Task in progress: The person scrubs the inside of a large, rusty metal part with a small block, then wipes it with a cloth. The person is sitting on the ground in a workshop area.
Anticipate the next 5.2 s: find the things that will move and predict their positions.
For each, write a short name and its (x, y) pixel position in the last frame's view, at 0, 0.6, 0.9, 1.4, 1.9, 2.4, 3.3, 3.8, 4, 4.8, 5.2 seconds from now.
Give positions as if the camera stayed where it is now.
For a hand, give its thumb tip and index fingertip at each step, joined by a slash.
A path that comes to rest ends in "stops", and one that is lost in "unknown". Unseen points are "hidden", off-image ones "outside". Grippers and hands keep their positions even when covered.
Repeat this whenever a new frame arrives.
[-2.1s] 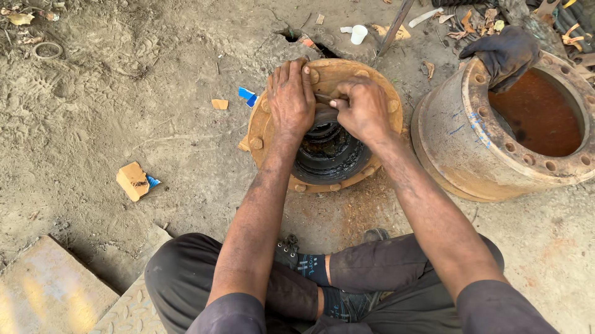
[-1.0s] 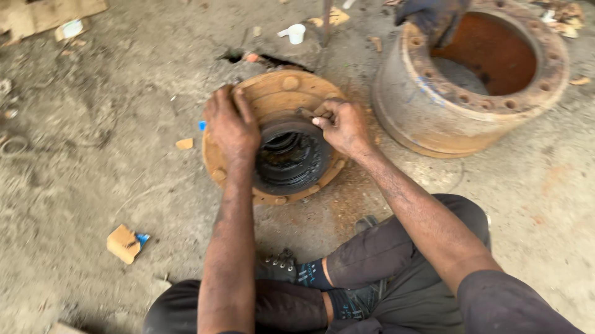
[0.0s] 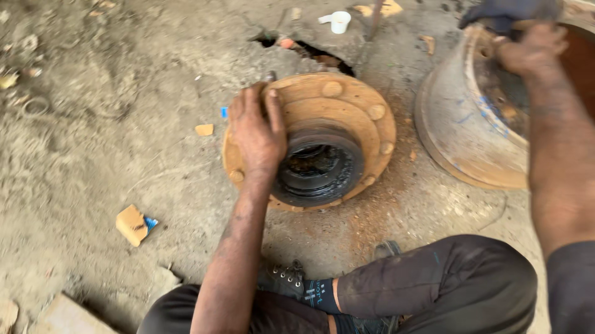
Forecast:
dark cloth rag: (509, 13) (317, 52) (273, 109) (369, 162) (281, 106) (366, 183) (249, 148) (200, 203) (211, 116) (250, 221) (205, 184)
left hand: (271, 95)/(263, 87) (264, 101)/(264, 91) (240, 151)/(240, 129) (233, 155)/(222, 143) (226, 157)/(218, 145) (227, 158)/(218, 145) (184, 161)/(176, 150) (171, 166)/(166, 154) (170, 165)/(166, 155) (179, 164)/(170, 155) (180, 168)/(175, 156)
right hand: (491, 43)/(514, 26) (370, 60)/(363, 23) (260, 156)/(247, 124) (384, 161)/(390, 150) (308, 114)/(295, 95) (369, 178)/(373, 164) (260, 169)/(243, 157) (243, 187)/(225, 183) (258, 134)/(245, 109) (274, 227)/(258, 220) (250, 167)/(237, 158)

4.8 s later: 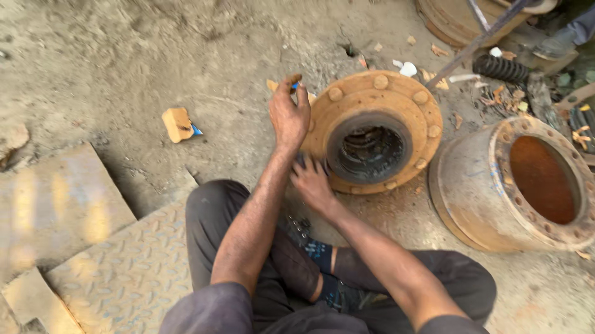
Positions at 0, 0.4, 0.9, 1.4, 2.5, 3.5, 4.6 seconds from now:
dark cloth rag: (307, 162) (330, 106) (354, 133) (338, 188) (356, 137) (391, 142) (382, 176)
left hand: (301, 84)/(296, 74) (302, 87)/(299, 77) (314, 93)/(312, 83) (316, 93)/(315, 85) (335, 105)/(336, 95) (340, 104)/(343, 95) (337, 101)/(342, 93)
right hand: (301, 185)/(292, 172) (349, 119)/(345, 107) (316, 150)/(310, 144) (339, 202)/(335, 196) (346, 146)/(341, 135) (394, 135)/(408, 118) (382, 187)/(393, 182)

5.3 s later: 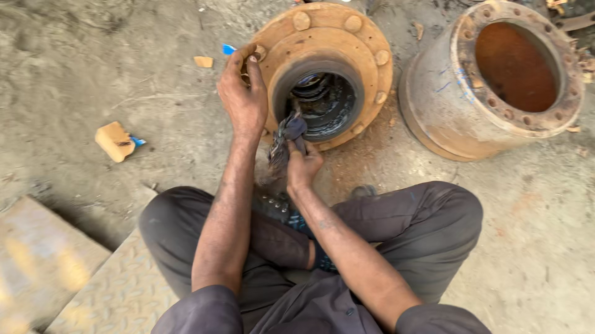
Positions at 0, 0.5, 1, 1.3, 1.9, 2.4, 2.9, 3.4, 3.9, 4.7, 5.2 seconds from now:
dark cloth rag: (288, 139) (342, 129) (435, 96) (427, 89) (364, 50) (361, 123) (346, 28) (379, 89) (369, 53) (363, 115) (400, 108)
left hand: (251, 59)/(252, 47) (239, 59)/(239, 47) (248, 61)/(250, 49) (252, 63)/(252, 52) (267, 73)/(263, 53) (285, 64)/(278, 26) (302, 43)/(299, 7) (301, 42)/(302, 4) (301, 41)/(298, 3) (309, 37)/outside (389, 121)/(381, 79)
right hand: (293, 142)/(294, 137) (351, 128)/(339, 129) (453, 99)/(457, 84) (457, 88)/(442, 83) (356, 60)/(360, 43) (362, 133)/(356, 109) (318, 54)/(311, 30) (372, 113)/(371, 95) (364, 61)/(372, 25) (359, 134)/(350, 123) (403, 112)/(410, 84)

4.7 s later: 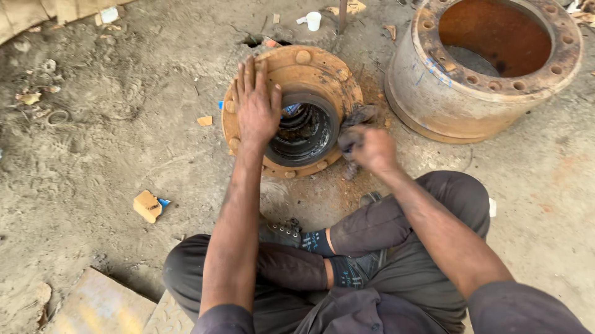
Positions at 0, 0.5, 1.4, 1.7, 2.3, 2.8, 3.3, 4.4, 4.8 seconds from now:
dark cloth rag: (355, 132) (374, 118) (362, 119) (355, 125) (356, 115) (353, 123) (317, 129) (308, 57) (243, 118)
left hand: (277, 86)/(261, 59) (366, 133)/(346, 100) (339, 101)/(334, 91) (347, 104)/(341, 98) (366, 154)/(359, 137) (374, 147)/(352, 104) (316, 131)/(301, 106) (312, 92)/(326, 66) (251, 141)/(257, 118)
right hand: (356, 150)/(346, 142) (380, 121)/(378, 94) (404, 94)/(403, 90) (360, 129)/(366, 98) (373, 117)/(377, 102) (370, 121)/(366, 111) (387, 109)/(363, 102) (370, 121)/(345, 114) (363, 126)/(343, 126)

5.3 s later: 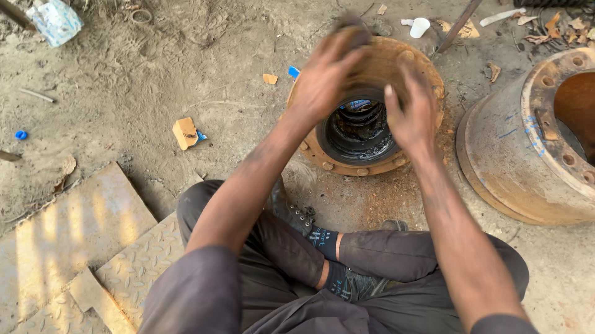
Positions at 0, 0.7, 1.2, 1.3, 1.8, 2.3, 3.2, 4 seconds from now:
dark cloth rag: (348, 39) (301, 141) (310, 82) (296, 118) (303, 68) (307, 157) (293, 125) (408, 115)
left hand: (346, 78)/(363, 52) (309, 163)/(306, 137) (313, 108)/(319, 89) (297, 143)/(308, 118) (314, 98)/(310, 70) (321, 180)/(320, 158) (293, 140)/(286, 121) (410, 145)/(424, 135)
right hand: (389, 91)/(402, 60) (374, 53)/(382, 36) (379, 56)/(383, 38) (378, 56)/(384, 37) (377, 52)/(383, 34) (378, 52)/(384, 35) (430, 48)/(424, 38) (518, 100)/(502, 88)

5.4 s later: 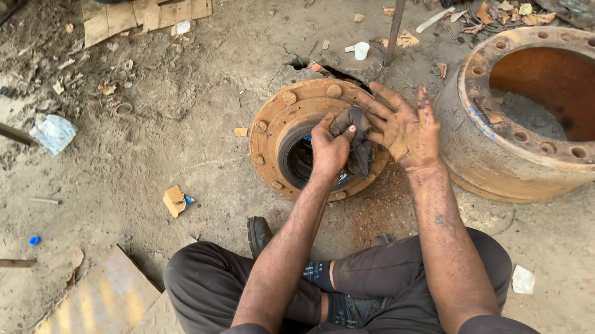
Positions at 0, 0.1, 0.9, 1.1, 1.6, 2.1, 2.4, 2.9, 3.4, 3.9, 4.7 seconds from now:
dark cloth rag: (355, 137) (351, 137) (372, 136) (383, 140) (394, 147) (413, 158) (411, 169) (415, 170) (421, 158) (394, 178) (389, 127)
left hand: (353, 127)/(339, 113) (346, 125)/(338, 114) (372, 128)/(348, 116) (383, 151)/(361, 123) (366, 147)/(352, 140) (418, 153)/(388, 129) (393, 142)/(386, 127) (402, 194)/(378, 176) (373, 160)/(374, 163) (376, 114)/(377, 110) (390, 22)/(384, 14)
right hand: (427, 90)/(372, 85) (427, 89)/(377, 87) (385, 126)/(383, 117) (398, 116)/(396, 113) (438, 110)/(435, 108) (426, 112)/(425, 111) (425, 114)/(426, 115) (436, 106)/(435, 105) (502, 102)/(506, 102) (447, 109)/(444, 106) (390, 165)/(401, 144)

